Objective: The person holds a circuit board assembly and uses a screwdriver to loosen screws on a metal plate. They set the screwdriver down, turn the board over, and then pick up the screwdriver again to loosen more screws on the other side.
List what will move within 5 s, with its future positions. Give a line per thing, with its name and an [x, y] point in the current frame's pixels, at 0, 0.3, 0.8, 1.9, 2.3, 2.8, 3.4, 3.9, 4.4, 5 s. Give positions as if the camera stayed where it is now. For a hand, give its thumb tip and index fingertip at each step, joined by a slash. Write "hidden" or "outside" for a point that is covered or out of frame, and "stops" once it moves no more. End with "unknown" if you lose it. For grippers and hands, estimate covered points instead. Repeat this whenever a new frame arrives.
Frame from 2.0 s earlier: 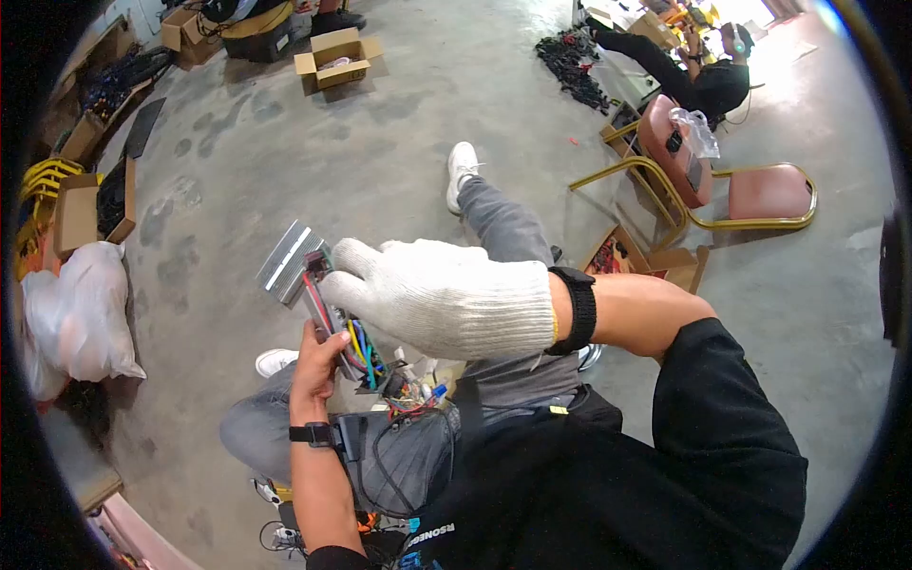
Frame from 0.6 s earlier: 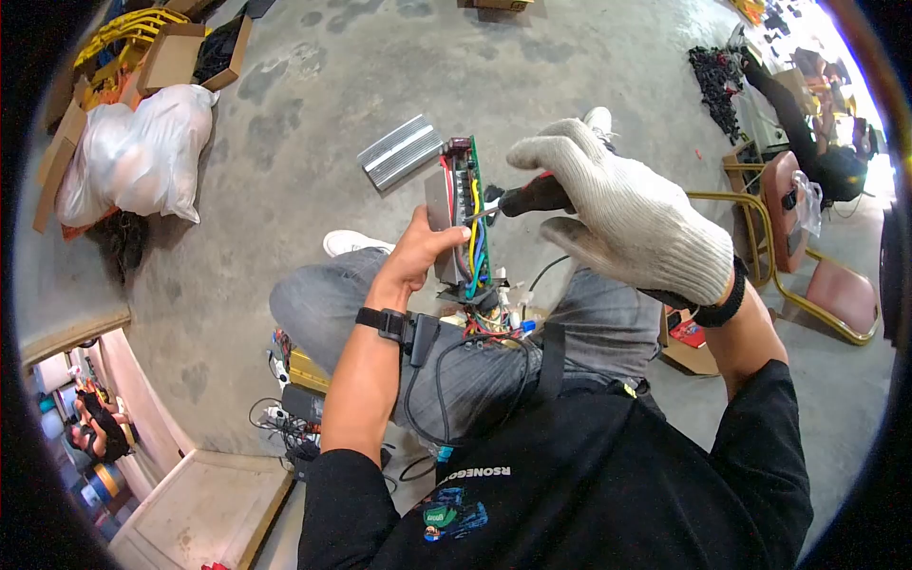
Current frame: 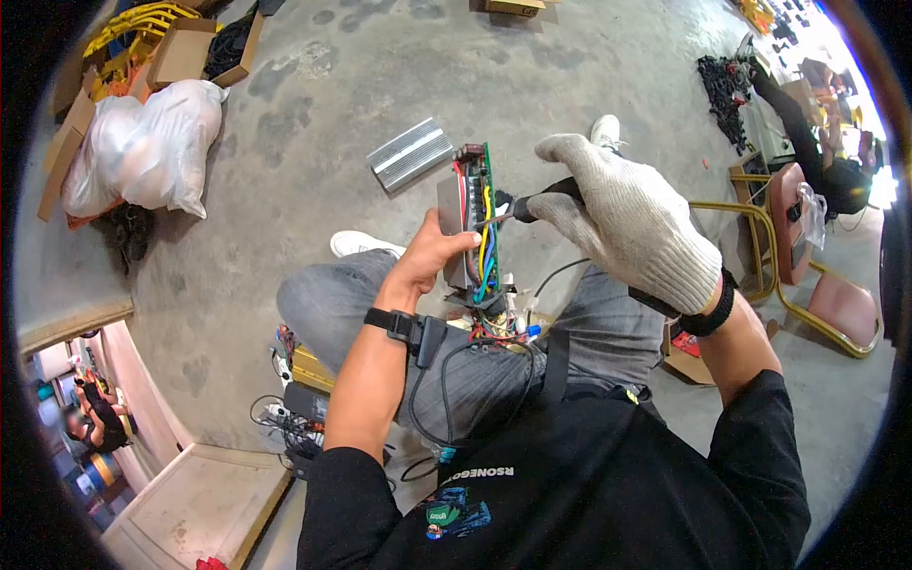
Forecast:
screwdriver with black and red handle: [524, 209] [527, 211] [522, 212] [519, 215] [520, 217] [518, 213] [564, 142] [523, 209] [487, 209] [485, 205]
left hand: [479, 234]/[462, 211] [480, 236]/[462, 212] [480, 237]/[460, 212] [479, 236]/[458, 211] [480, 237]/[458, 212] [480, 236]/[461, 213] [470, 229]/[453, 213] [469, 226]/[450, 207] [472, 223]/[447, 207] [467, 216]/[450, 204]
right hand: [559, 215]/[549, 164] [559, 216]/[550, 165] [561, 214]/[551, 157] [554, 218]/[551, 165] [554, 222]/[549, 173] [558, 220]/[551, 186] [615, 149]/[610, 164] [499, 246]/[513, 230] [471, 236]/[489, 222] [477, 232]/[490, 227]

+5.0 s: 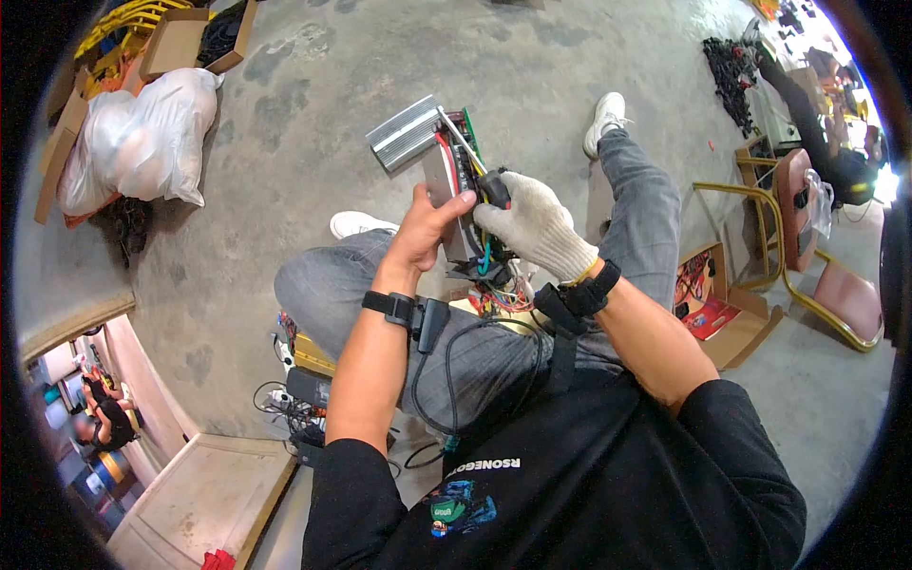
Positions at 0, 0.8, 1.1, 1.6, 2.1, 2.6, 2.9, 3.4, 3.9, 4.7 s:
circuit board assembly with metal plate and colored wires: [462, 194] [464, 197] [463, 198] [460, 198] [437, 196] [439, 204] [436, 203] [433, 199] [429, 198] [425, 203]
screwdriver with black and red handle: [487, 180] [487, 185] [485, 185] [543, 151] [562, 166] [553, 221] [550, 222] [526, 212] [526, 198] [543, 196]
left hand: [469, 191]/[451, 180] [463, 188]/[452, 181] [463, 190]/[451, 184] [459, 189]/[452, 182] [427, 187]/[436, 185] [430, 193]/[442, 191] [429, 192]/[438, 189] [432, 194]/[433, 186] [430, 192]/[428, 183] [421, 193]/[425, 189]
right hand: [479, 208]/[493, 202] [474, 214]/[503, 203] [468, 216]/[499, 202] [536, 179]/[536, 180] [567, 177]/[571, 173] [553, 229]/[564, 236] [551, 227]/[559, 237] [525, 217]/[532, 225] [527, 203]/[531, 217] [543, 199]/[549, 209]

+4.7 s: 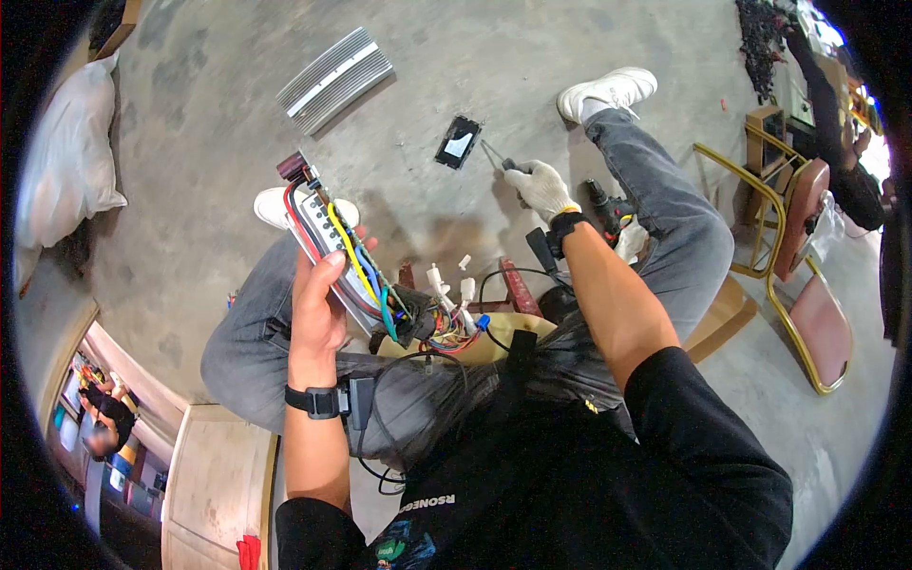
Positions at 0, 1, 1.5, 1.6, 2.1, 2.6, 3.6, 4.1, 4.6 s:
circuit board assembly with metal plate and colored wires: [341, 252] [340, 242] [341, 240] [337, 244] [328, 270] [329, 289] [330, 288] [334, 293] [340, 295]
screwdriver with black and red handle: [509, 164] [549, 98] [543, 100] [531, 104] [504, 269] [491, 307] [491, 319] [495, 317] [499, 317]
left hand: [331, 251]/[340, 216] [331, 250]/[349, 207] [326, 255]/[358, 204] [324, 265]/[359, 203] [304, 292]/[342, 223] [300, 311]/[348, 241] [313, 308]/[362, 254] [324, 315]/[362, 252] [332, 321]/[365, 254]
right hand: [507, 172]/[515, 178] [551, 103]/[558, 121] [547, 107]/[551, 123] [540, 115]/[540, 129] [537, 302]/[520, 267] [522, 342]/[506, 305] [521, 358]/[511, 313] [526, 355]/[516, 310] [531, 357]/[518, 312]

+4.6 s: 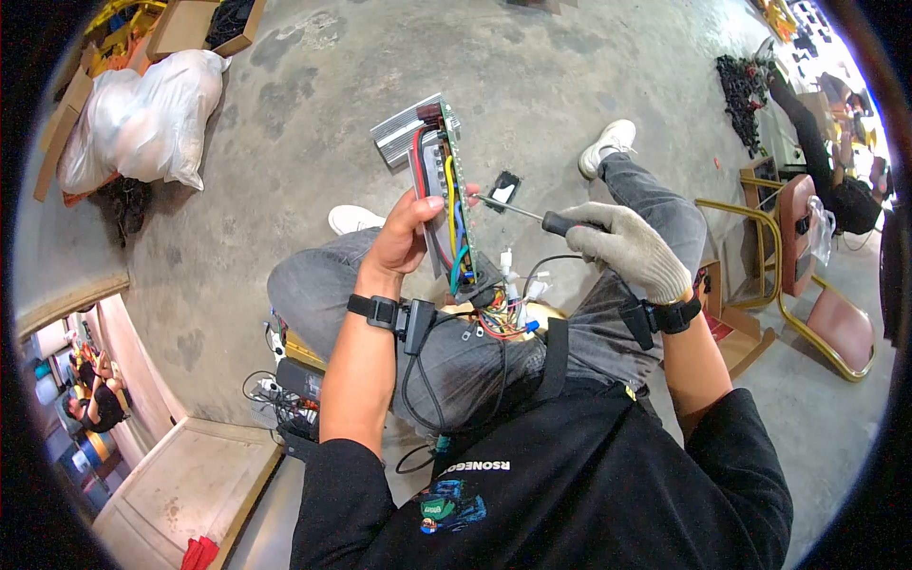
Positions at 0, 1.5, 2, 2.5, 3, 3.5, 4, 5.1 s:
screwdriver with black and red handle: [551, 221] [570, 186] [514, 212] [493, 211] [485, 214] stops
right hand: [577, 241]/[564, 229] [610, 207]/[618, 174] [565, 243]/[560, 191] [553, 237]/[533, 195] [541, 237]/[512, 203] [534, 218]/[512, 170] [536, 223]/[517, 163] [536, 226]/[520, 164]

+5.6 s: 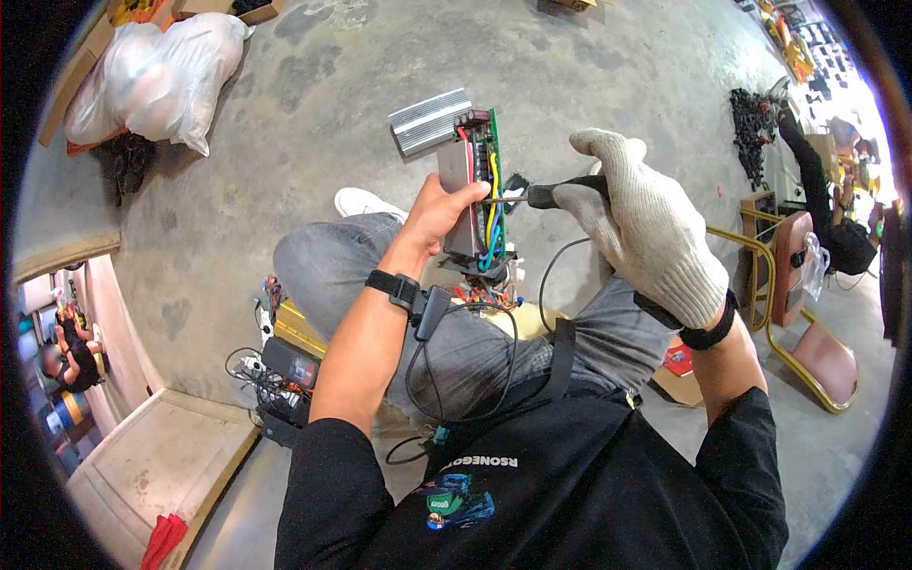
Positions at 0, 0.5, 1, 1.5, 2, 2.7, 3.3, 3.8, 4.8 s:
circuit board assembly with metal plate and colored wires: [475, 191] [472, 190] [472, 190] [473, 190] [470, 188] [469, 188] [470, 189] [471, 191] [509, 201]
screwdriver with black and red handle: [539, 197] [535, 196] [533, 192] [537, 196] [532, 197] [534, 197] [534, 191] [533, 195] [588, 233]
left hand: [485, 182]/[483, 184] [484, 184]/[481, 185] [484, 183]/[483, 185] [483, 182]/[484, 183] [481, 182]/[479, 180] [485, 183]/[480, 179] [482, 182]/[480, 180] [481, 181]/[480, 182] [518, 194]/[505, 191]
right hand: [582, 214]/[584, 153] [584, 213]/[579, 154] [572, 214]/[569, 149] [585, 210]/[584, 147] [583, 211]/[575, 148] [580, 214]/[580, 154] [583, 204]/[572, 151] [575, 211]/[566, 178] [566, 257]/[542, 240]

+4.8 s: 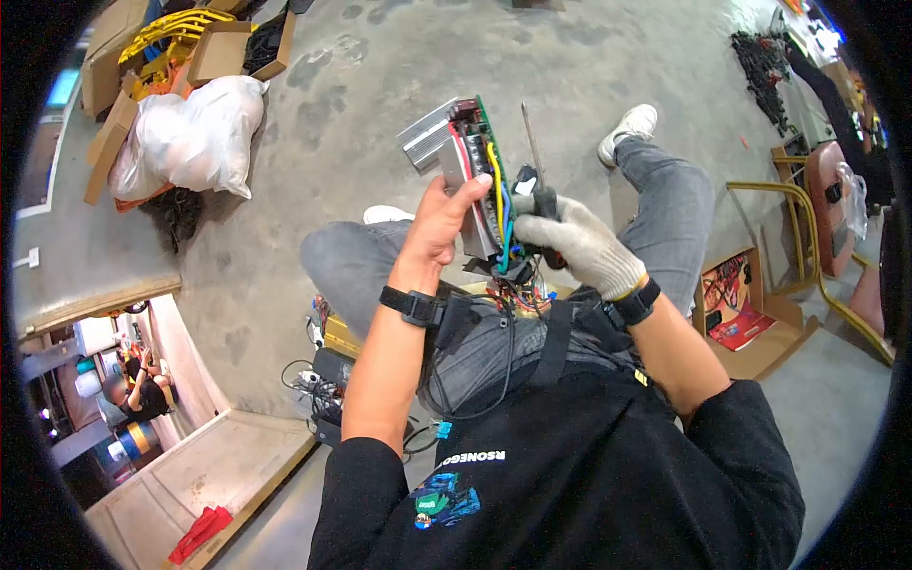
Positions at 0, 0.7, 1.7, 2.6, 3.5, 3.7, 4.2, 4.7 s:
circuit board assembly with metal plate and colored wires: [479, 185] [482, 210] [491, 207] [491, 203] [489, 204] [494, 202] [490, 205] [486, 203]
screwdriver with black and red handle: [544, 195] [531, 229] [531, 214] [533, 209] [522, 210] [523, 210] [520, 211] [519, 203]
left hand: [480, 176]/[479, 178] [457, 185]/[489, 187] [459, 186]/[488, 179] [458, 182]/[502, 189] [455, 183]/[487, 192] [471, 194]/[489, 196] [498, 212]/[485, 198] [500, 209]/[480, 205]
right hand: [520, 221]/[504, 213] [514, 268]/[508, 250] [515, 235]/[519, 210] [506, 233]/[529, 205] [508, 231]/[524, 210] [508, 230]/[525, 209] [505, 233]/[523, 213] [508, 223]/[525, 204]

